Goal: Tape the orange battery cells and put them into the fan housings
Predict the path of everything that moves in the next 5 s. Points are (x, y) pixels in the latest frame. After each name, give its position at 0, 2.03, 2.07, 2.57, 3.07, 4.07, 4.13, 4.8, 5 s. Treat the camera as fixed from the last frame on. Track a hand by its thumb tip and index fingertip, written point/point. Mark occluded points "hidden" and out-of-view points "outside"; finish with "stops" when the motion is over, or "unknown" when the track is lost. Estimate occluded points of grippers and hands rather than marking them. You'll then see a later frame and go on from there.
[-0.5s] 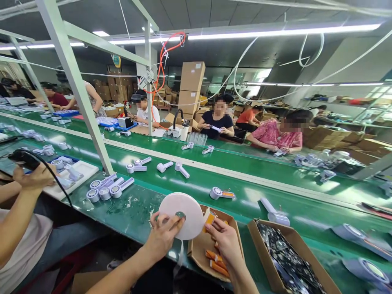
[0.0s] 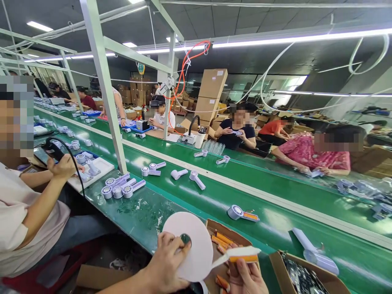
white tape roll: (187, 245) (169, 228) (169, 228) (169, 228) (169, 228) (169, 228) (169, 228) (181, 218) (180, 213)
orange battery cell: (243, 257) hidden hidden (239, 207) (227, 202) hidden hidden (269, 229) (269, 229)
lavender fan housing: (197, 180) (213, 205) (214, 205) (215, 203) (220, 204) (227, 202) (231, 202) (253, 216) (253, 216)
left hand: (196, 288)/(194, 248) (204, 205)/(206, 205) (204, 205)/(206, 205) (215, 204)/(214, 201) (219, 204)/(217, 201) (214, 208)/(215, 202) (203, 211)/(205, 204) (177, 247)/(178, 223) (177, 237)/(178, 216)

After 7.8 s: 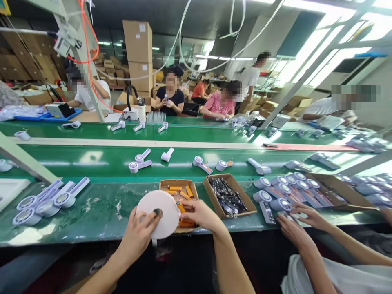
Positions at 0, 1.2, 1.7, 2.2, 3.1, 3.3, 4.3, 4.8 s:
white tape roll: (157, 214) (127, 210) stops
orange battery cell: (181, 207) (203, 194) (195, 195) (194, 184) (193, 170) (192, 171) hidden hidden
lavender fan housing: (167, 155) (167, 155) (184, 161) (183, 169) (191, 168) (191, 168) (194, 161) (196, 165)
lavender fan housing: (139, 166) (139, 166) (139, 166) (139, 166) (139, 166) (139, 166) (168, 160) (162, 162)
lavender fan housing: (142, 156) (142, 156) (142, 156) (142, 156) (142, 156) (142, 156) (167, 154) (159, 156)
left hand: (149, 227)/(162, 214) (166, 167)/(165, 164) (178, 170)/(184, 166) (189, 173)/(187, 172) (194, 169)/(192, 166) (194, 168)/(193, 166) (167, 170)/(170, 160) (166, 170)/(168, 163)
right hand: (179, 218)/(177, 212) (199, 199)/(208, 196) (195, 204)/(201, 199) unknown

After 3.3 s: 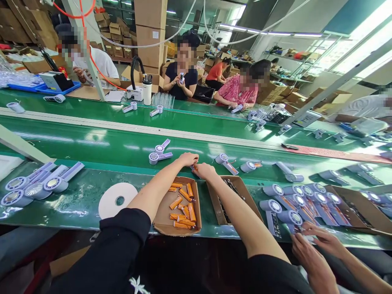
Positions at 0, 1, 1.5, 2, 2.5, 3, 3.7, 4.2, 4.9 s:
white tape roll: (118, 202) (118, 202) (118, 202) (118, 202) (135, 197) (132, 189) (139, 200) (145, 204) (124, 207)
orange battery cell: (195, 168) hidden hidden hidden (232, 167) stops
orange battery cell: hidden hidden hidden hidden hidden (175, 203) (177, 207) (171, 202) (185, 213)
lavender fan housing: (195, 167) (199, 158) (201, 161) (202, 159) (228, 162) stops
lavender fan housing: (159, 158) (168, 158) (168, 156) (89, 192) (84, 194) stops
lavender fan housing: (162, 147) (168, 149) (165, 148) (79, 181) stops
left hand: (198, 164)/(196, 161) (167, 163)/(172, 151) (166, 163)/(169, 155) (99, 205)/(100, 185) (132, 220)/(128, 201) (134, 210)/(131, 194) (136, 222)/(140, 204) (138, 220)/(149, 208) (128, 229)/(133, 208)
right hand: (193, 171)/(194, 168) (198, 163)/(200, 161) (205, 163)/(202, 162) (196, 163)/(200, 164) (141, 243)/(142, 231) (173, 209)/(167, 204) (171, 213)/(181, 203) (169, 208)/(171, 195) (183, 215)/(187, 200)

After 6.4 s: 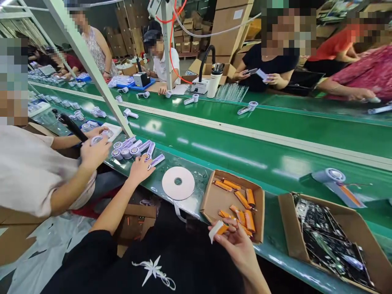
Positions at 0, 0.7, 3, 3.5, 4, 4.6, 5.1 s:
white tape roll: (178, 183) (178, 183) hidden hidden (187, 173) (190, 172) (192, 197)
orange battery cell: (220, 229) (221, 212) (246, 160) stops
orange battery cell: hidden hidden hidden hidden hidden (232, 187) (228, 210)
lavender fan housing: (152, 163) (210, 148) (238, 162) stops
left hand: (152, 168)/(152, 161) (204, 153)/(210, 153) unknown
right hand: (217, 236)/(223, 223) (217, 216)/(221, 204) (245, 235)/(247, 242) (182, 248)/(188, 230) (210, 226)/(214, 224) (219, 189)/(219, 183) (216, 212)/(221, 197)

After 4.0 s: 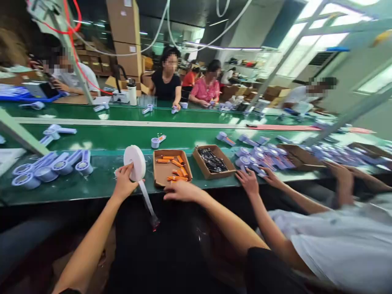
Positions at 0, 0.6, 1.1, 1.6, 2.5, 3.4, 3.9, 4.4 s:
white tape roll: (135, 163) (137, 164) (147, 178) (141, 176) (134, 174) stops
orange battery cell: hidden (169, 158) (168, 164) (178, 158) (164, 197) hidden hidden (172, 144)
lavender fan housing: (85, 162) (85, 162) (85, 162) (85, 162) (85, 162) hidden hidden (149, 140)
left hand: (141, 177)/(133, 164) (141, 180)/(138, 166) (140, 192)/(150, 181) unknown
right hand: (165, 190)/(167, 187) (162, 163)/(160, 160) (162, 170)/(162, 161) (173, 160)/(173, 154) (160, 204)/(158, 194) unknown

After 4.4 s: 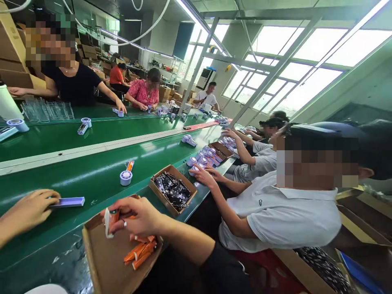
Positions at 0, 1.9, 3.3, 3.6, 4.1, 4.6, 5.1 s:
white tape roll: (46, 290) (46, 290) (46, 290) (46, 290) outside outside outside
orange battery cell: (113, 220) hidden (116, 193) stops
lavender fan housing: (63, 202) (67, 208) (108, 188) stops
left hand: (62, 201)/(55, 206) (72, 196)/(68, 189) outside outside outside outside outside
right hand: (103, 227)/(100, 208) (95, 198)/(94, 199) (178, 269)/(177, 279) (174, 267)/(175, 272) outside (105, 262)/(102, 263) (93, 267)/(87, 255)

